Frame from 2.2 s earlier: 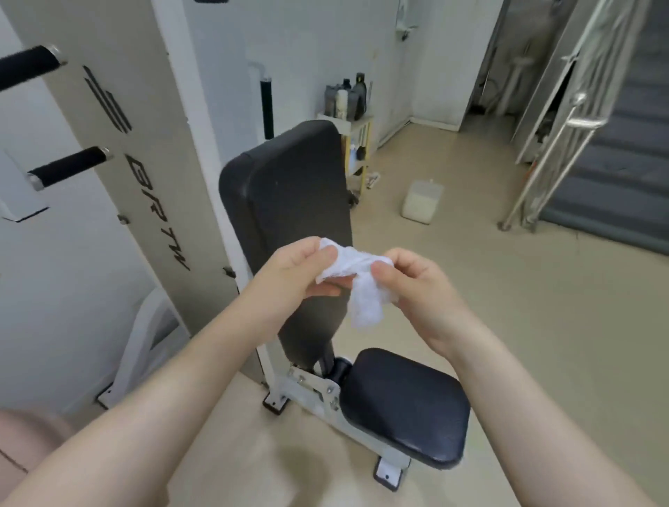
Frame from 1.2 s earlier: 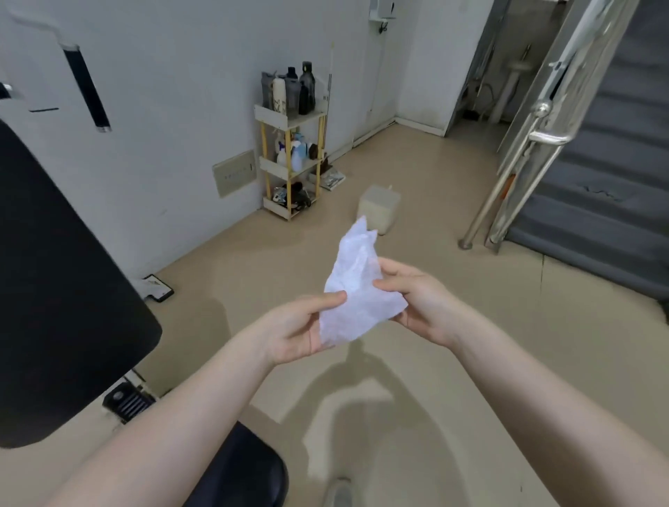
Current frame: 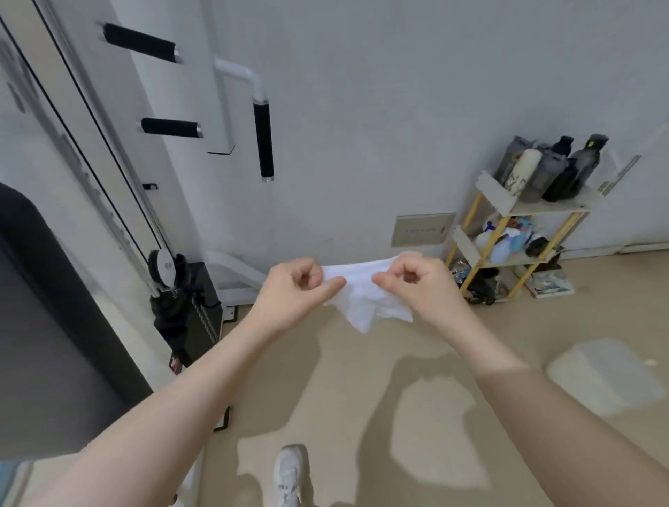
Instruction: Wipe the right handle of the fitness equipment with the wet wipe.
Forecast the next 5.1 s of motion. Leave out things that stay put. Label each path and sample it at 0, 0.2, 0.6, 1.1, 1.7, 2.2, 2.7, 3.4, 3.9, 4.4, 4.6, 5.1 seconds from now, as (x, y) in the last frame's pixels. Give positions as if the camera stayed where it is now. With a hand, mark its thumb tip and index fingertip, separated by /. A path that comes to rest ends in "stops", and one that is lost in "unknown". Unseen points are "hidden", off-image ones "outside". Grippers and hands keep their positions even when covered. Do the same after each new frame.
white wet wipe: (364, 292) (345, 237) (312, 170) (273, 94) (267, 154) (268, 155) (266, 148) (264, 149) (252, 116) (269, 131) (268, 146) (263, 126)
left hand: (339, 279)/(310, 292) (332, 225)/(310, 220) (273, 151)/(273, 139) (241, 87)/(245, 73) (243, 94)/(256, 73) (240, 99)/(255, 70) (249, 103)/(240, 76) (239, 122)/(251, 116) (238, 111)/(242, 106) (239, 119)/(240, 103) (238, 113)/(243, 100) (246, 116)/(253, 111)
right hand: (374, 276)/(386, 290) (356, 226)/(366, 202) (315, 151)/(312, 149) (272, 92)/(273, 97) (260, 148)/(259, 142) (259, 149)/(258, 142) (258, 144)/(256, 133) (255, 145)/(255, 133) (257, 121)/(246, 115) (262, 136)/(258, 124) (256, 146)/(257, 134) (247, 123)/(264, 107)

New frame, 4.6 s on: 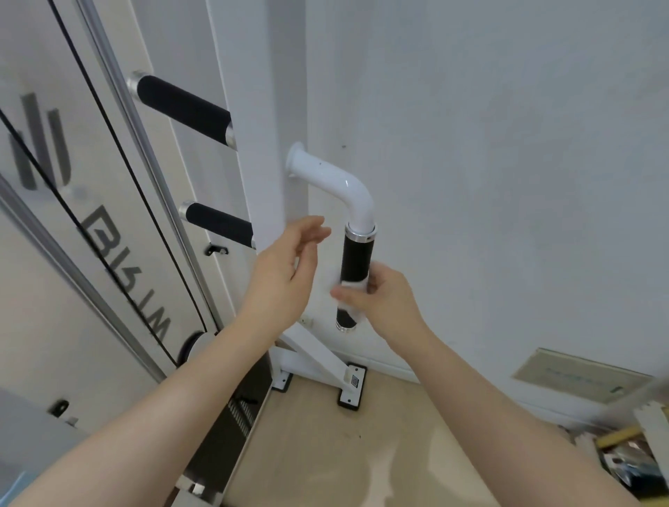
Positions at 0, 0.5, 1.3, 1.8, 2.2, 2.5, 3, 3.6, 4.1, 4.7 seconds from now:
white wet wipe: (352, 296) (350, 270) (349, 283) (362, 270) (351, 294) (352, 325) (355, 325) (362, 279) (369, 273) (341, 307)
left hand: (311, 242)/(327, 220) (320, 256)/(337, 247) (343, 269)/(344, 245) (376, 251)/(372, 229) (369, 284)/(362, 263) (366, 310)/(355, 298) (368, 309)/(356, 296) (377, 259)/(366, 242) (364, 253)/(353, 238) (321, 245)/(332, 232)
right hand: (332, 291)/(339, 272) (322, 261)/(364, 232) (349, 260)/(366, 264) (380, 224)/(371, 214) (368, 227)/(358, 222) (367, 228)/(356, 227) (365, 256)/(356, 240) (359, 285)/(349, 270) (403, 280)/(403, 276) (339, 288)/(341, 280)

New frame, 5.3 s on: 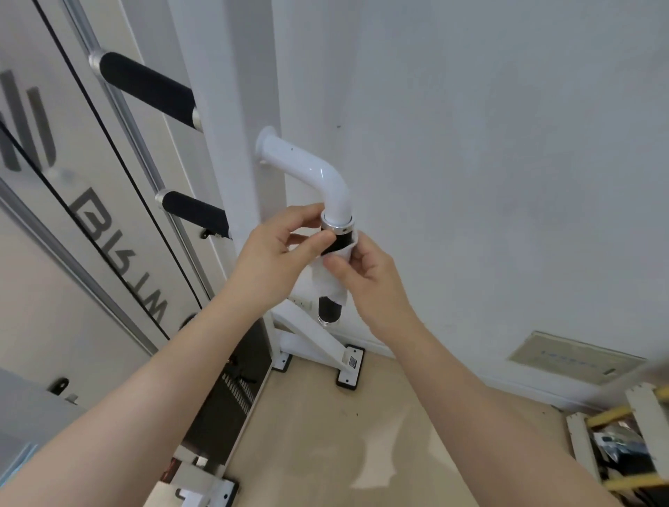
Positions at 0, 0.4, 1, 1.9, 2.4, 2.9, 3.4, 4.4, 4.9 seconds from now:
white wet wipe: (332, 275) (322, 305) (251, 333) (161, 207) (202, 208) (222, 212) (211, 216) (187, 227) (202, 225)
left hand: (330, 231)/(340, 208) (326, 234)/(334, 209) (197, 211)/(213, 203) (146, 191)/(168, 181) (153, 181)/(178, 183) (159, 180)/(179, 183) (169, 178)/(191, 187) (186, 221)/(210, 231) (156, 199)/(171, 184)
right hand: (327, 258)/(323, 242) (313, 292)/(318, 276) (257, 305)/(252, 328) (169, 203)/(166, 184) (227, 233)/(233, 214) (248, 216)/(244, 193) (230, 229)/(241, 205) (207, 233)/(199, 215) (204, 222)/(193, 211)

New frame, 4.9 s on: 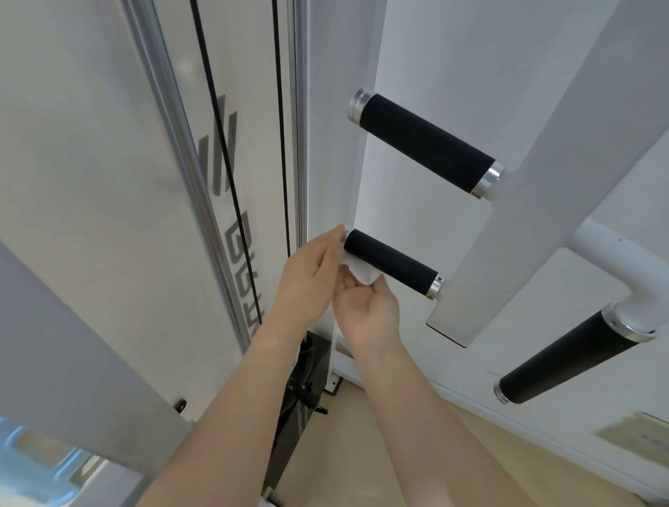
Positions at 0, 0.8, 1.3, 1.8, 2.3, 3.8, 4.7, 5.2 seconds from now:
white wet wipe: (362, 270) (361, 258) (389, 282) (419, 287) (355, 256) (352, 120) hidden hidden
left hand: (334, 242)/(344, 224) (343, 235)/(358, 239) (343, 239)/(349, 218) (363, 241)/(360, 219) (341, 235)/(358, 220) (342, 117)/(360, 87) (364, 109)/(369, 84) (363, 107)/(366, 82)
right hand: (365, 267)/(352, 252) (359, 253)/(344, 237) (399, 282)/(384, 263) (445, 293)/(430, 268) (377, 260)/(377, 225) (360, 123)/(378, 61) (428, 187)/(434, 147) (465, 192)/(460, 153)

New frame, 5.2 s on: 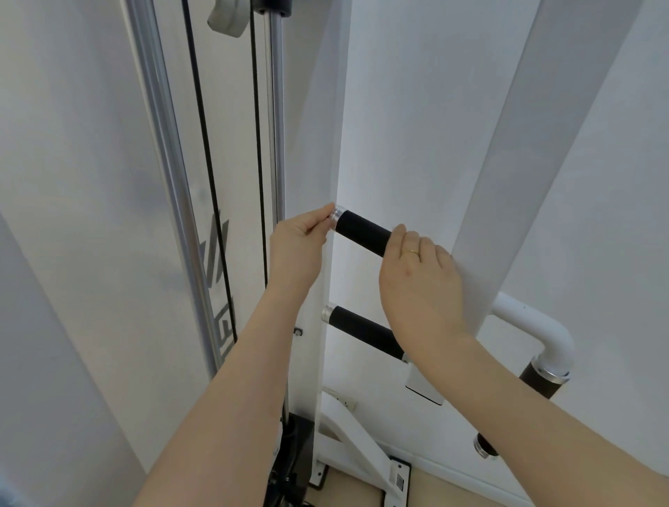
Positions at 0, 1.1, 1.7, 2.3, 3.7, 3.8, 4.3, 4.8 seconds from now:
white wet wipe: hidden (343, 266) (370, 264) (344, 242) (353, 216) (354, 214) hidden hidden
right hand: (409, 278)/(404, 247) (361, 277)/(341, 231) (359, 244)/(369, 230) (331, 242)/(339, 225) (347, 232)/(345, 203) (377, 248)/(364, 221) (438, 286)/(438, 250) (342, 221)/(336, 208)

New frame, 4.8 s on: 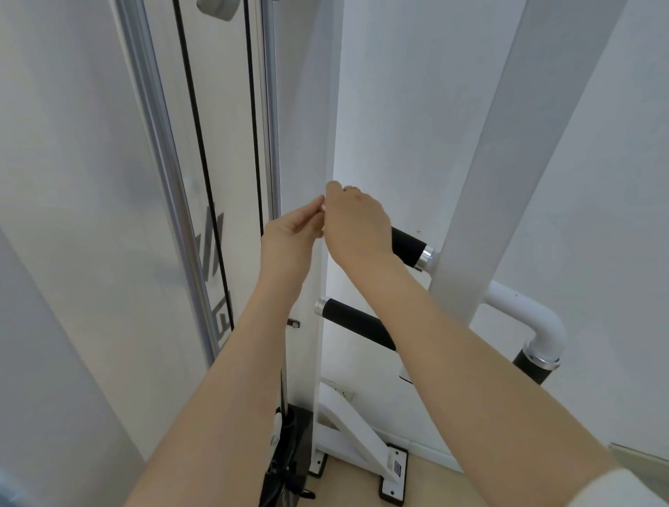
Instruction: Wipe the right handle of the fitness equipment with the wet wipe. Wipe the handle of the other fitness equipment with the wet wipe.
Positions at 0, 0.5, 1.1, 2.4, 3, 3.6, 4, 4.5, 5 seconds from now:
white wet wipe: hidden hidden (352, 235) (346, 213) (365, 232) (384, 250) outside hidden hidden
left hand: (322, 215)/(323, 196) (325, 213)/(324, 194) (327, 211)/(328, 193) (312, 221)/(309, 202) (326, 220)/(326, 210) (337, 223)/(329, 210) (401, 435)/(415, 423) unknown
right hand: (339, 212)/(332, 199) (389, 242)/(378, 189) (406, 241)/(396, 227) (374, 220)/(353, 205) (354, 208)/(348, 208) (414, 268)/(395, 248) (394, 457)/(394, 469) unknown

